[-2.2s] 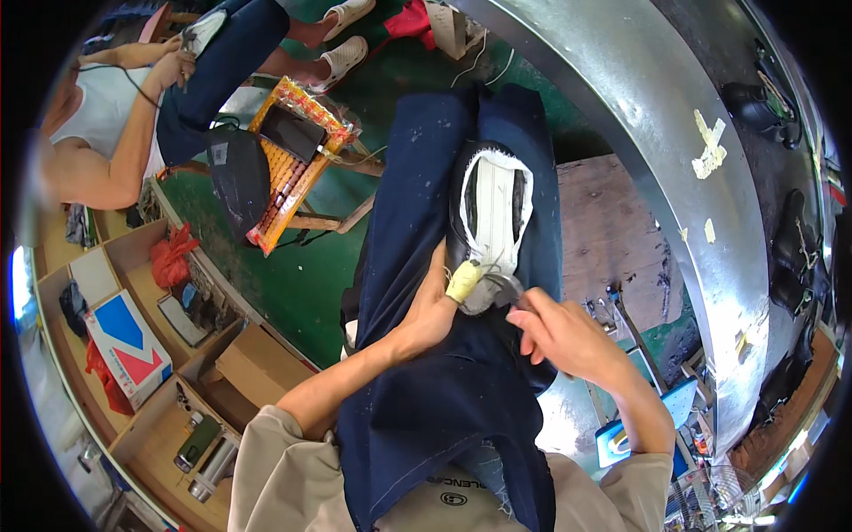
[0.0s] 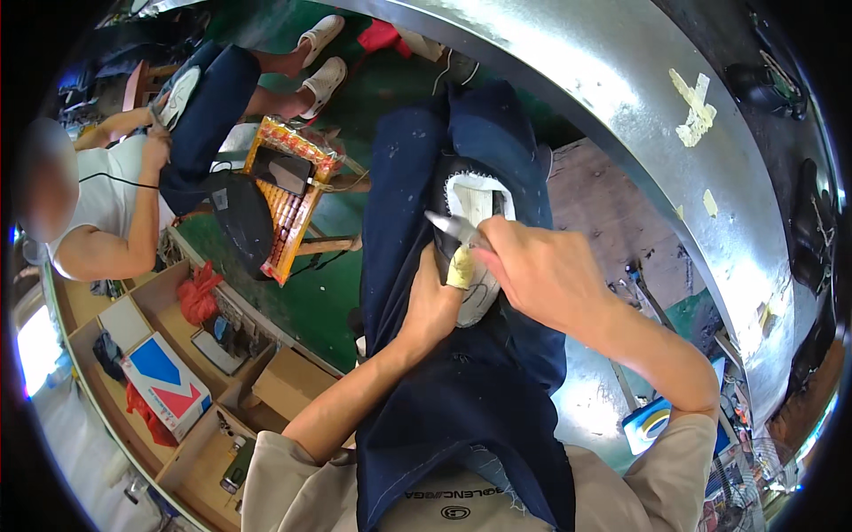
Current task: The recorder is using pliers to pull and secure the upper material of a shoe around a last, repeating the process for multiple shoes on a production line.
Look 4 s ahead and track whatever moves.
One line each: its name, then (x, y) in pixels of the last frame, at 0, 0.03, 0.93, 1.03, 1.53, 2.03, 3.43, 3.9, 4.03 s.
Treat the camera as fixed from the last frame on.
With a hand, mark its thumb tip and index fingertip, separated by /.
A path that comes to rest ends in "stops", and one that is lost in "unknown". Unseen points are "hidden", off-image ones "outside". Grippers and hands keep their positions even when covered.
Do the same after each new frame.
metal lasting pliers: (462, 231) (463, 237) (563, 267) (564, 322) (541, 253) (491, 225) (469, 221) (503, 262) (477, 288)
black ankle boot with white insole: (473, 239) (473, 239) (482, 234) (515, 219) (468, 209) (494, 208) (479, 211) (475, 216) (469, 214)
left hand: (467, 252)/(443, 240) (469, 254)/(445, 239) (487, 290)/(456, 228) (496, 311)/(461, 222) (429, 176)/(467, 177) (439, 178)/(461, 149) (472, 238)/(446, 196) (466, 229)/(445, 190) (469, 230)/(444, 189)
right hand: (482, 252)/(505, 242) (483, 255)/(505, 246) (551, 259)/(551, 275) (561, 266)/(544, 277) (541, 261)/(525, 255) (492, 252)/(508, 247) (490, 244)/(507, 224) (509, 283)/(532, 276) (495, 305)/(521, 291)

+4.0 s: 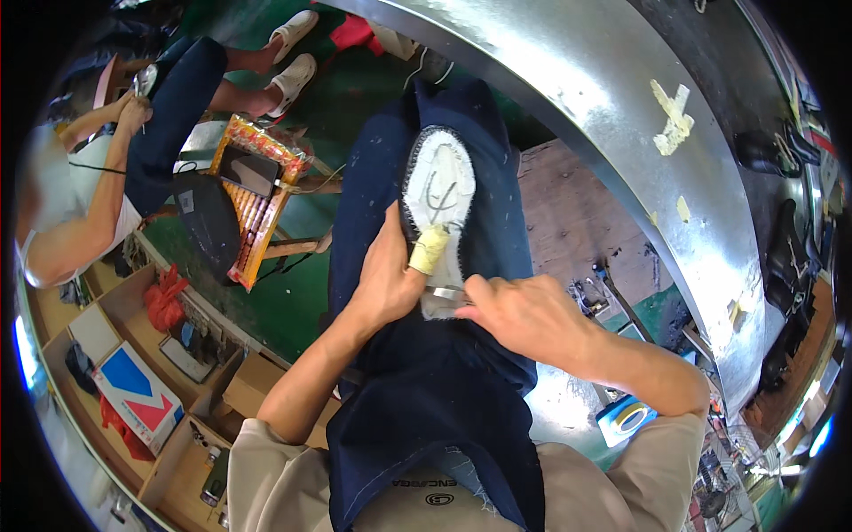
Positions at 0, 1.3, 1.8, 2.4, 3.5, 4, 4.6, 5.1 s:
metal lasting pliers: (450, 295) (471, 240) (474, 188) (671, 139) stops
black ankle boot with white insole: (437, 219) (449, 221) (441, 216) (451, 225) (785, 153) stops
black ankle boot with white insole: hidden outside outside outside outside outside (721, 15) hidden
left hand: (440, 238)/(415, 196) (430, 200)/(424, 175) (441, 216)/(426, 184) (389, 187)/(430, 186) (354, 183)/(366, 171) (371, 189)/(383, 176) (359, 194)/(373, 179) (357, 168)/(397, 155)
right hand: (468, 312)/(493, 297) (468, 249)/(469, 265) (481, 217)/(492, 211) (550, 258)/(556, 215) (753, 102)/(779, 92) (715, 42)/(734, 38) (695, 38)/(742, 47) (676, 83)/(670, 34)

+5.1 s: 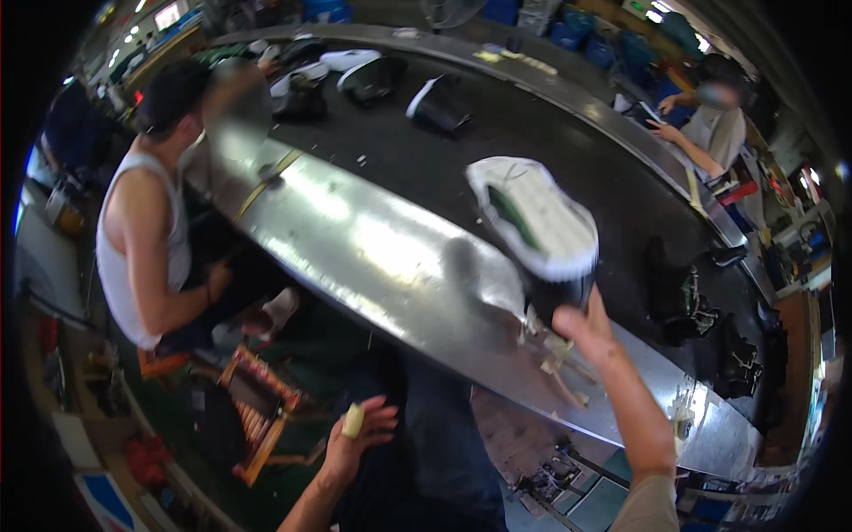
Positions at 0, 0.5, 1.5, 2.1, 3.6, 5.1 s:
metal lasting pliers: (552, 355) (552, 355) (552, 355) (426, 451) (415, 433) (412, 471)
black ankle boot with white insole: (539, 233) (388, 467) (391, 445) (398, 452) (394, 453) (402, 455)
left hand: (350, 407)/(376, 395) (340, 404)/(365, 389) (330, 405)/(382, 395) (388, 427)/(378, 392) (385, 413)/(388, 395) (389, 434)/(388, 399)
right hand: (550, 321)/(559, 259) (447, 518)/(428, 449) (559, 370)/(566, 349) (435, 459)/(422, 459) (411, 448)/(418, 452) (442, 477)/(443, 471)

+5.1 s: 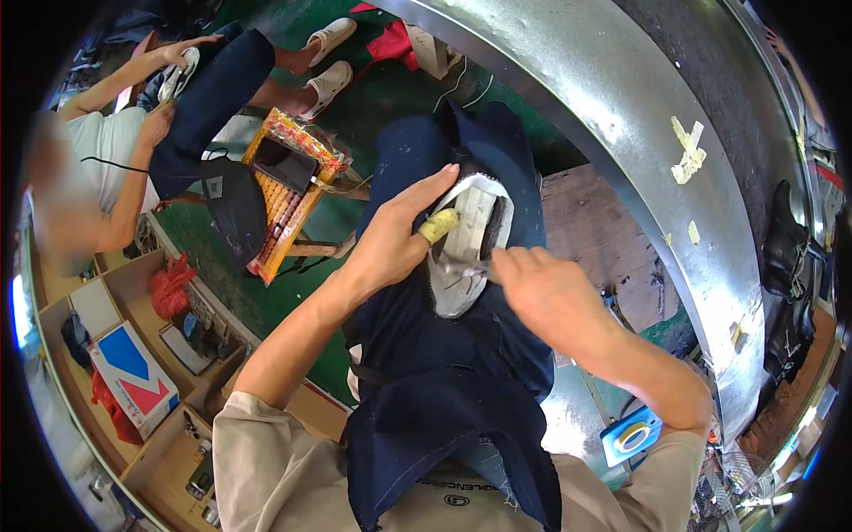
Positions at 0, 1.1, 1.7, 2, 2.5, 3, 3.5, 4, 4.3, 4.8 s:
metal lasting pliers: (473, 270) (461, 290) (488, 310) (478, 277) (491, 220) (471, 239) (468, 230) (520, 202) (496, 258) (520, 232)
black ankle boot with white insole: (466, 243) (468, 240) (474, 243) (476, 240) (474, 243) (456, 242) (468, 247) (451, 271) (417, 270) (476, 232)
left hand: (447, 217)/(453, 169) (443, 241)/(469, 249) (456, 280)/(451, 252) (458, 287)/(425, 232) (437, 229)/(441, 191) (442, 223)/(429, 178) (475, 253)/(443, 183) (417, 325)/(440, 262) (360, 265)/(347, 226) (467, 159)/(485, 167)
right hand: (504, 287)/(507, 279) (461, 307)/(476, 303) (495, 328)/(506, 343) (489, 293)/(503, 280) (513, 245)/(522, 236) (473, 265)/(483, 268) (477, 248)/(499, 238) (496, 275)/(517, 230) (477, 297)/(492, 267) (517, 262)/(516, 257)

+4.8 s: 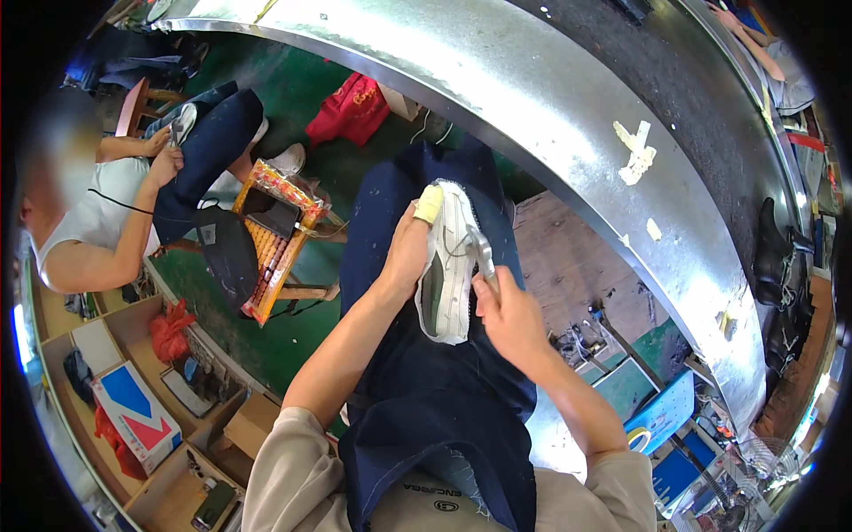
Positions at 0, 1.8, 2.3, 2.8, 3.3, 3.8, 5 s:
metal lasting pliers: (485, 258) (491, 269) (466, 249) (463, 308) (479, 314) (445, 294) (459, 258)
left hand: (429, 196)/(449, 202) (439, 267)/(403, 241) (440, 270)/(410, 245) (432, 270)/(397, 237) (438, 299)/(403, 243) (453, 309)/(400, 239) (426, 234)/(428, 221)
right hand: (484, 286)/(485, 282) (474, 306)/(482, 306) (477, 283)/(492, 277) (470, 323)/(488, 324) (480, 323)/(487, 333) (465, 307)/(475, 294) (457, 281)/(469, 293)

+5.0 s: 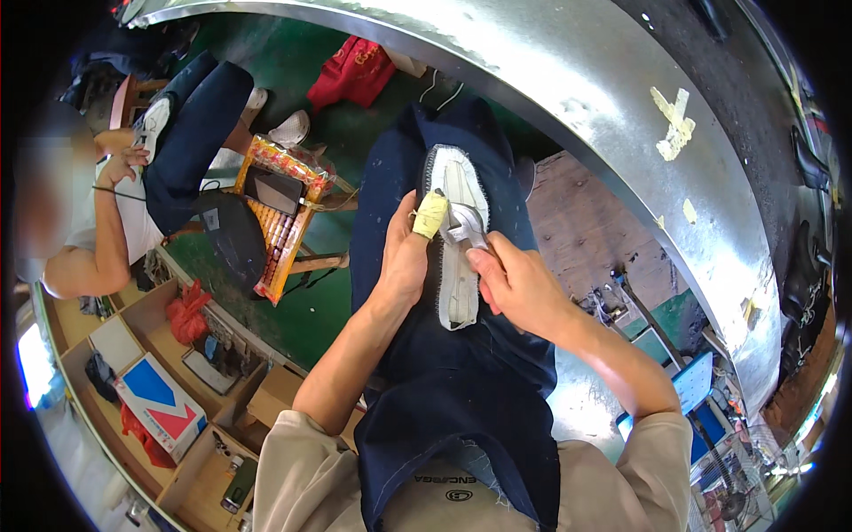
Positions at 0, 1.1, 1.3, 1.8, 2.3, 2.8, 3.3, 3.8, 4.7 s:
metal lasting pliers: (473, 233) (519, 217) (537, 220) (569, 209) (653, 158) stops
black ankle boot with white insole: (454, 237) (451, 218) (426, 237) (444, 227) (464, 249) (469, 253) (477, 173) (746, 109) (765, 108)
left hand: (436, 204)/(438, 188) (441, 197)/(433, 192) (383, 203)/(437, 187) (390, 205)/(440, 208) (406, 226)/(442, 212) (416, 233)/(446, 224) (375, 196)/(404, 168) (374, 230)/(374, 205) (420, 225)/(421, 202)
right hand: (471, 256)/(485, 266) (517, 224)/(509, 229) (538, 219)/(521, 229) (570, 214)/(559, 210) (485, 242)/(511, 168) (459, 230)/(491, 183) (504, 273)/(534, 207) (738, 96)/(756, 109) outside

